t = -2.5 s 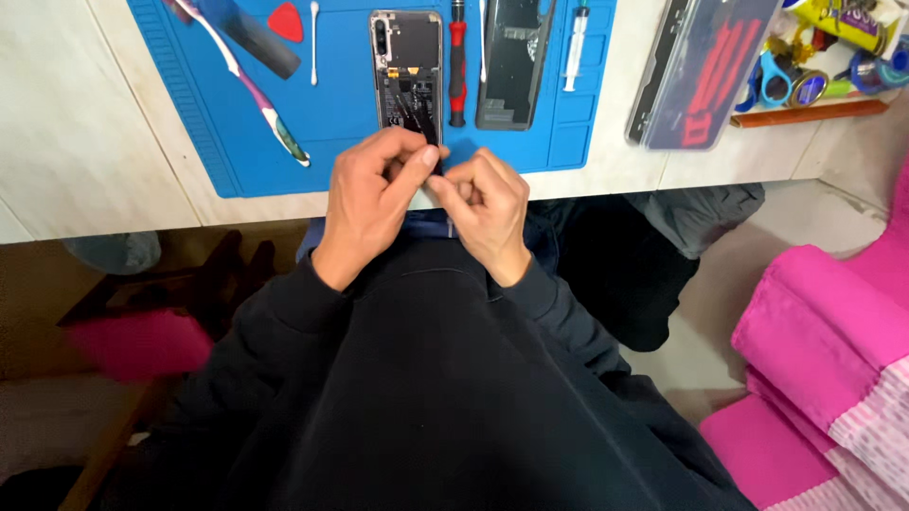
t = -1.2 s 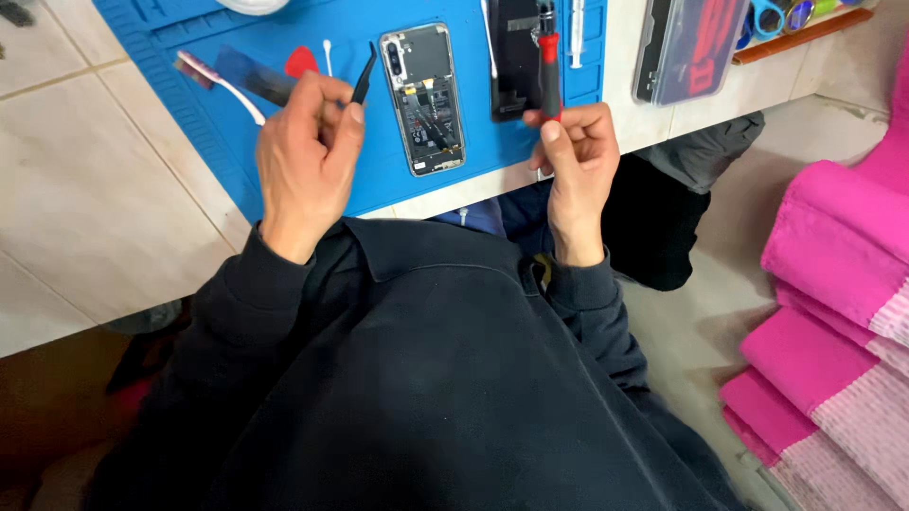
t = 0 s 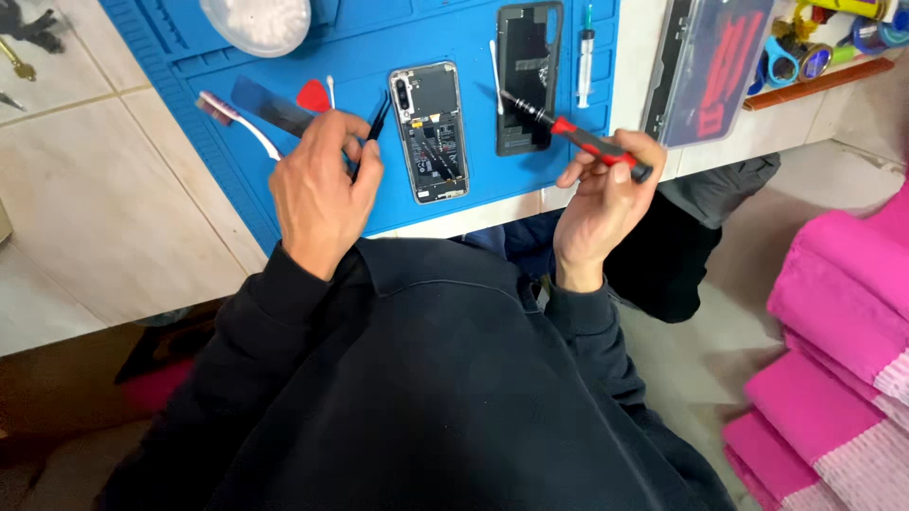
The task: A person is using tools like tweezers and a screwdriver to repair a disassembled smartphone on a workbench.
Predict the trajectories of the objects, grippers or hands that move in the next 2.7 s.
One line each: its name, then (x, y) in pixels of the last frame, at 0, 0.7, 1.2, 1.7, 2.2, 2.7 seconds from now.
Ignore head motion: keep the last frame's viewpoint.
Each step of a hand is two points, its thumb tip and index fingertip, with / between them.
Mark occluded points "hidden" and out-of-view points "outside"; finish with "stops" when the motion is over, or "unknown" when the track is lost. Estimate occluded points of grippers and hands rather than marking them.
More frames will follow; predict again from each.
red and black precision screwdriver: (575, 135) (559, 128) (562, 132) (548, 129) (527, 124) (534, 124)
left hand: (365, 142)/(366, 137) (371, 122)/(360, 121) (419, 73)/(409, 69) (416, 67)/(402, 72) (391, 68)/(376, 84) (382, 75)/(363, 112)
right hand: (629, 165)/(625, 138) (567, 166)/(586, 164) (570, 169)/(584, 162) (552, 165)/(570, 155) (537, 157)/(553, 143) (553, 157)/(569, 147)

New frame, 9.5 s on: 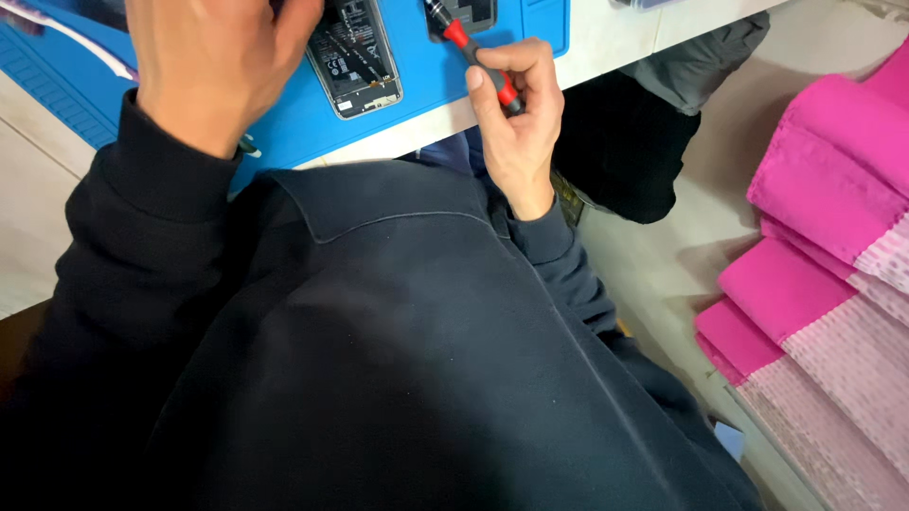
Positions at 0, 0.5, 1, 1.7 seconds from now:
right hand: (477, 79)/(484, 65) (475, 77)/(482, 63) (492, 82)/(503, 69) (481, 91)/(492, 79)

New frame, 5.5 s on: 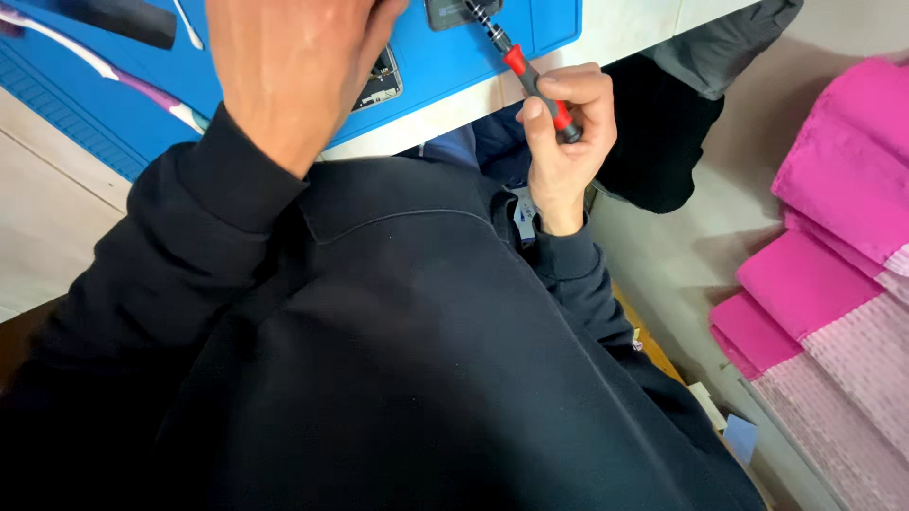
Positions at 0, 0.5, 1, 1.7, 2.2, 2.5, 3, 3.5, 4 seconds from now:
red and black precision screwdriver: (518, 64) (510, 62) (453, 49) (442, 40) (436, 35) (435, 31) (460, 29) (461, 24) (454, 33)
right hand: (533, 100)/(544, 91) (524, 89)/(524, 102) (473, 84)/(482, 86) (464, 74)/(478, 72) (460, 67)/(475, 65) (465, 68)/(476, 59) (499, 62)/(504, 48) (502, 45)/(502, 44) (491, 55)/(492, 51)

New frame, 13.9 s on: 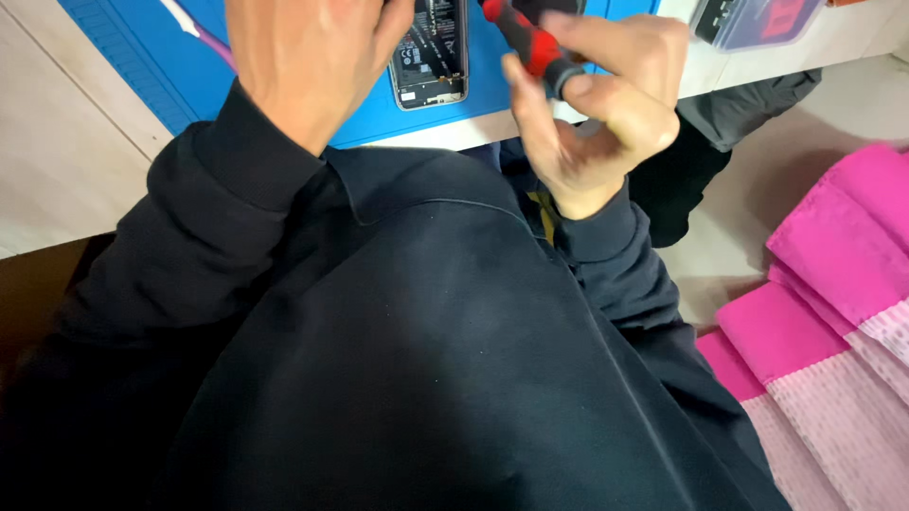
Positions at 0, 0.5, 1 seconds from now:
right hand: (513, 58)/(577, 77) (505, 68)/(580, 83) (511, 88)/(566, 100)

